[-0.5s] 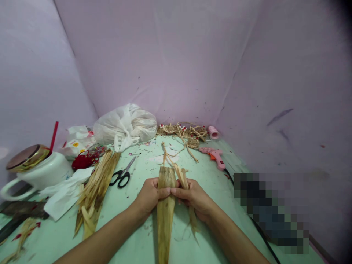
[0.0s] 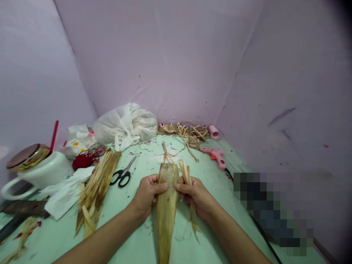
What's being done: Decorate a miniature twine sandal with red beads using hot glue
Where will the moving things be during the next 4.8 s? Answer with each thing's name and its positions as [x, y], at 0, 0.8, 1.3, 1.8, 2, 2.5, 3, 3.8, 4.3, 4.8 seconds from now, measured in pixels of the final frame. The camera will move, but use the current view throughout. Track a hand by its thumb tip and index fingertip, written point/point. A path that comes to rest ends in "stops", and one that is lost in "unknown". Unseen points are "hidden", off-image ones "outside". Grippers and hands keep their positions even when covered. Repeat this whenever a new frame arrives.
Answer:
wide dried corn husk: [167, 205] [179, 201] [174, 206] [172, 212] [172, 214] [170, 208] [167, 208] [167, 209] [163, 212] [163, 207]
bunch of thin corn husk strips: [190, 196] [193, 183] [186, 197] [186, 196] [183, 198] [188, 197] [188, 199] [187, 200] [185, 201] [217, 197]
left hand: [171, 185]/[168, 184] [169, 178]/[164, 168] [181, 190]/[175, 180] [177, 187]/[175, 181] [179, 184]/[180, 187] [169, 176]/[170, 184] [170, 178]/[168, 185] [175, 187]/[174, 190] [172, 187]/[169, 191] [170, 182]/[163, 187]
right hand: [175, 185]/[182, 186] [178, 176]/[175, 176] [168, 187]/[169, 181] [174, 187]/[175, 183] [169, 191]/[171, 188] [173, 182]/[177, 186] [174, 177]/[177, 187] [172, 189]/[175, 194] [174, 189]/[173, 193] [205, 167]/[202, 167]

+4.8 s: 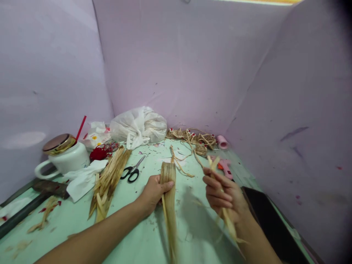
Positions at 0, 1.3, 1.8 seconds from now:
bunch of thin corn husk strips: [223, 202] [189, 206] [199, 199]
left hand: [177, 183]/[170, 187] [181, 189]/[182, 195] [177, 182]/[176, 180]
right hand: [213, 172]/[210, 172] [179, 192]/[181, 196] [191, 178]/[193, 184]

